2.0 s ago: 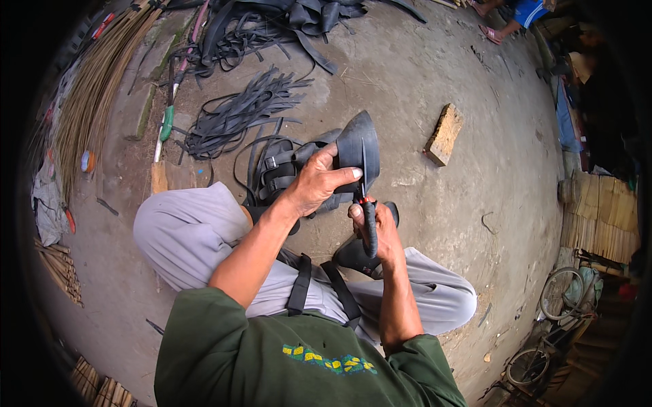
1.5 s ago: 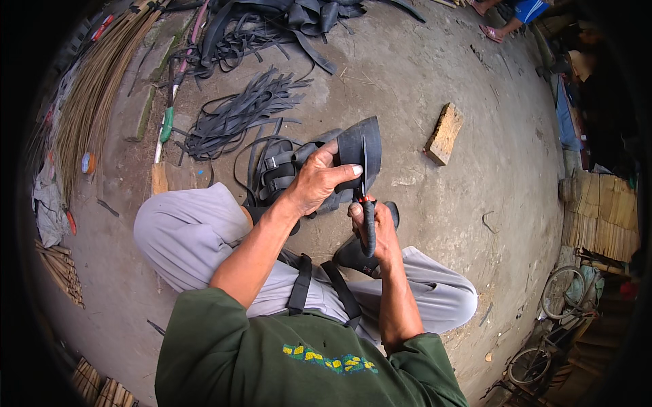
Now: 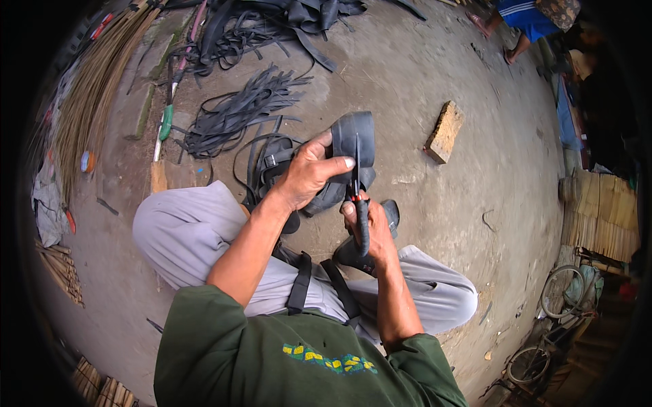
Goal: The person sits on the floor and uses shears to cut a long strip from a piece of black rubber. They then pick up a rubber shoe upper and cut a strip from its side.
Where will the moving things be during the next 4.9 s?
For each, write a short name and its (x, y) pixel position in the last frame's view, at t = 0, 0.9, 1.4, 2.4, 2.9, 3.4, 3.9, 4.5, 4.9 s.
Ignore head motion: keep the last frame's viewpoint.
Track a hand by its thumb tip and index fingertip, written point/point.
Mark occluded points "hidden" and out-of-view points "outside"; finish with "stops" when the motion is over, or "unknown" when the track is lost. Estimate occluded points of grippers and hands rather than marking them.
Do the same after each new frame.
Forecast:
left hand: (353, 159)/(359, 136) (347, 164)/(354, 142) stops

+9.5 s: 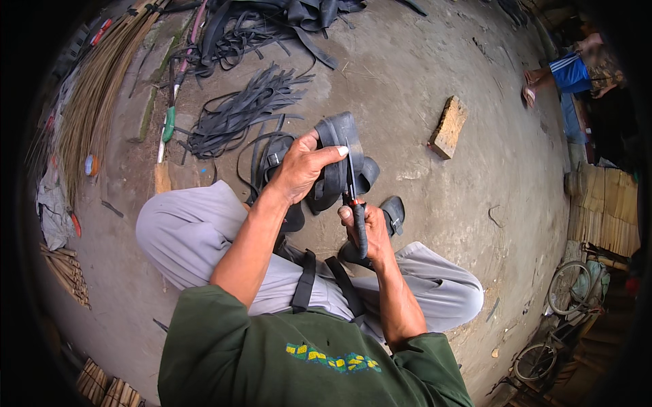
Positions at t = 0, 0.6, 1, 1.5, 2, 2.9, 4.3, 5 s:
left hand: (345, 153)/(351, 137) (349, 165)/(356, 149) (349, 165)/(356, 148) (350, 164)/(356, 144) (346, 158)/(352, 140) (342, 154)/(346, 138) (346, 162)/(351, 143) (347, 163)/(353, 146)

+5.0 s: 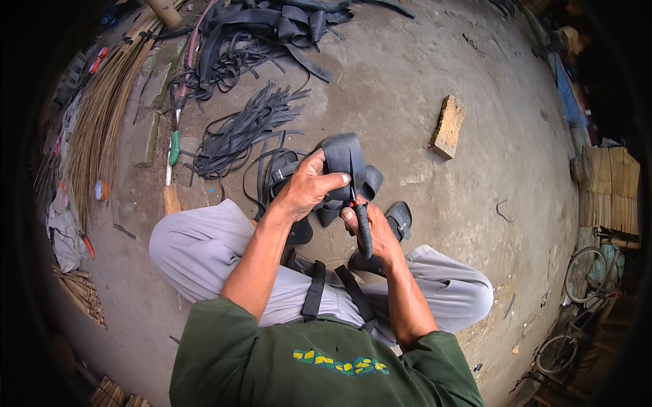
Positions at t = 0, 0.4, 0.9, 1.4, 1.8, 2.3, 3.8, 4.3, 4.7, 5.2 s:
long wide piece of black rubber: (342, 167) (342, 166) (338, 162) (336, 157) (336, 157) (344, 164) (340, 155) (343, 161) (343, 162) (337, 154)
left hand: (345, 173)/(350, 157) (346, 174)/(351, 156) (342, 168)/(346, 150) (339, 164)/(343, 148) (339, 167)/(345, 149) (346, 172)/(352, 154) (343, 167)/(349, 140) (345, 173)/(350, 150) (346, 170)/(350, 151) (339, 165)/(342, 141)

